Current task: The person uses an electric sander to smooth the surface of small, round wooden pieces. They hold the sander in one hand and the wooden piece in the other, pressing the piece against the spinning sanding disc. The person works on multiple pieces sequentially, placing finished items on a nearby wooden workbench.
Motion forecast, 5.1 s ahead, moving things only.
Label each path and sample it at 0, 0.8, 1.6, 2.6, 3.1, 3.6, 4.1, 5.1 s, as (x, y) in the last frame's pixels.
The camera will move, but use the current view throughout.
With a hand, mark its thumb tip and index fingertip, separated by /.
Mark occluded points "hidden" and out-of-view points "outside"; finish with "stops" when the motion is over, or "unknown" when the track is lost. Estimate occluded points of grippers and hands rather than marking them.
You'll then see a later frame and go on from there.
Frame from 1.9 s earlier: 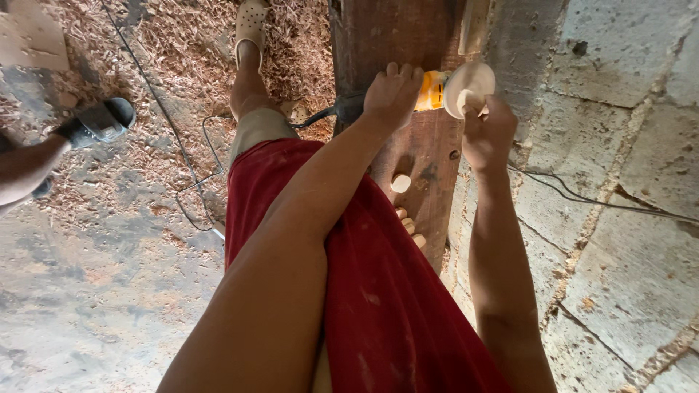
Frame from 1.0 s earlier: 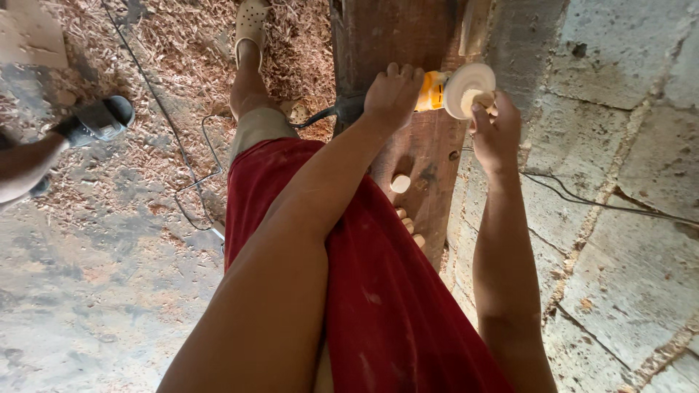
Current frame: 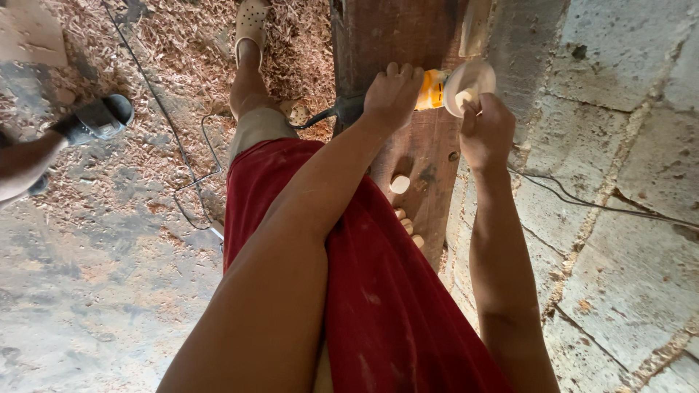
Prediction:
small round wooden piece: (466, 100) (483, 103) (465, 102) (467, 99) (485, 101) (472, 101) (472, 100) (489, 126)
right hand: (466, 101)/(473, 109) (478, 103)/(474, 98) (465, 103)/(469, 105) (465, 101)/(472, 100) (481, 103)/(477, 98) (469, 102)/(475, 109) (474, 103)/(476, 108) (484, 130)/(493, 118)

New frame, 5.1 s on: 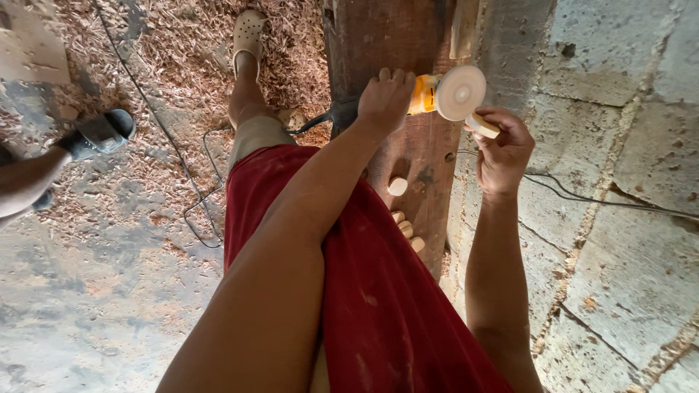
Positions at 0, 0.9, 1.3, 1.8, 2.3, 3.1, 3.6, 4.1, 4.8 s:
small round wooden piece: (482, 126) (459, 102) (474, 97) (469, 104) (465, 101) (469, 110) (456, 105) stops
right hand: (477, 129)/(486, 117) (460, 104)/(464, 101) (465, 99)/(463, 94) (465, 105)/(467, 101) (466, 106)/(468, 102) (467, 111)/(466, 98) (457, 102)/(461, 108) (457, 105)/(464, 110) (457, 100)/(461, 101)

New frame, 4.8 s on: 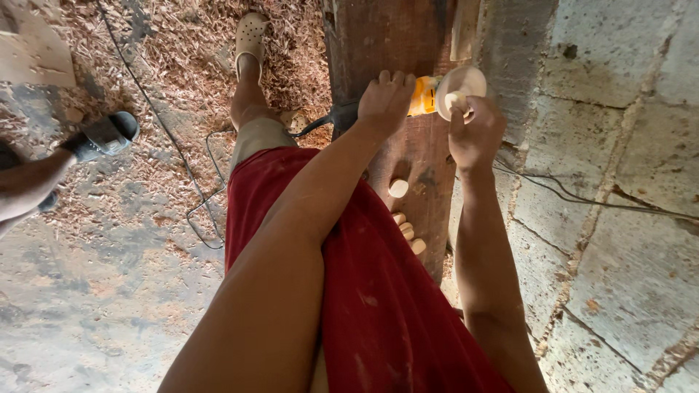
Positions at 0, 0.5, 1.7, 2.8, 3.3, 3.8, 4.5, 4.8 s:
small round wooden piece: (455, 104) (458, 109) (459, 108) (468, 110) (458, 106) (460, 98) (459, 108) (463, 106)

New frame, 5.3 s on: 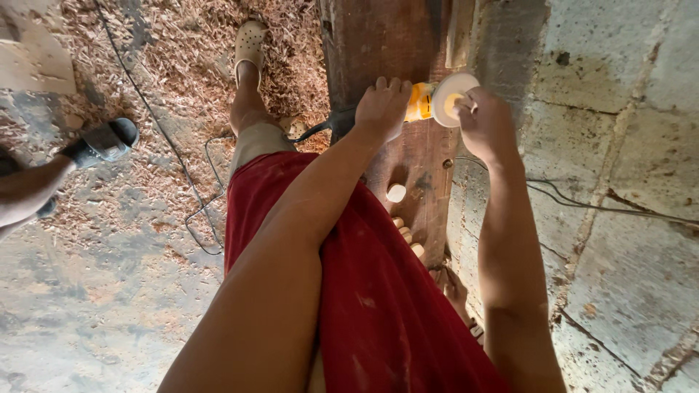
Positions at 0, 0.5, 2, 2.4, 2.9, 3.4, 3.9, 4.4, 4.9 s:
small round wooden piece: (458, 105) (457, 113) (461, 125) (455, 114) (456, 109) (451, 113) (447, 103) (482, 126) (455, 110)
right hand: (458, 107)/(463, 107) (455, 114)/(461, 117) (467, 125)/(457, 120) (456, 114)/(463, 115) (457, 107)/(467, 106) (448, 112)/(456, 116) (447, 104)/(454, 107) (498, 126)/(480, 122) (457, 108)/(457, 115)

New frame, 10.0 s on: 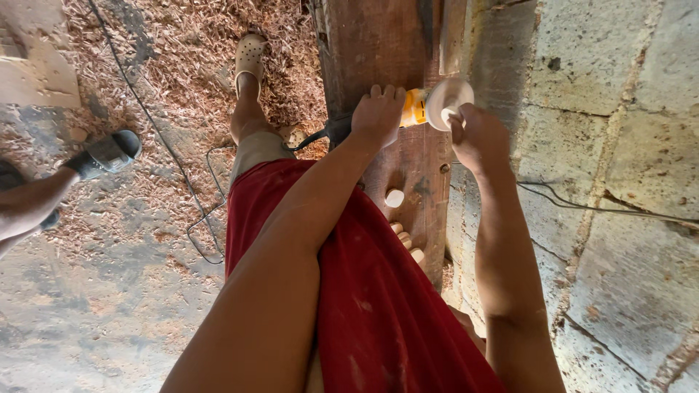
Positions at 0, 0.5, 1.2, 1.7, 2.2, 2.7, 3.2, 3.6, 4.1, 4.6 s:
orange electric sander with round disc: (407, 109) (405, 109) (402, 110) (407, 105) (417, 108) (422, 115) (424, 112) (426, 101) (425, 97) (424, 96)
small round wooden piece: (451, 117) (450, 118) (447, 117) (479, 160) (497, 214) (537, 270) (543, 261) (549, 223) (543, 223) (527, 212)
left hand: (389, 123)/(397, 93) (387, 126)/(396, 92) (386, 126)/(394, 93) (396, 117)/(402, 89) (417, 128)/(409, 95) (414, 133)/(416, 101) (408, 134)/(416, 96) (400, 133)/(408, 92) stops
right hand: (452, 118)/(459, 118) (451, 117)/(457, 119) (446, 119)/(450, 118) (477, 164)/(473, 157) (489, 224)/(511, 198) (515, 292)/(552, 251) (554, 288)/(536, 242) (567, 242)/(532, 215) (555, 239)/(531, 214) (539, 224)/(519, 205)

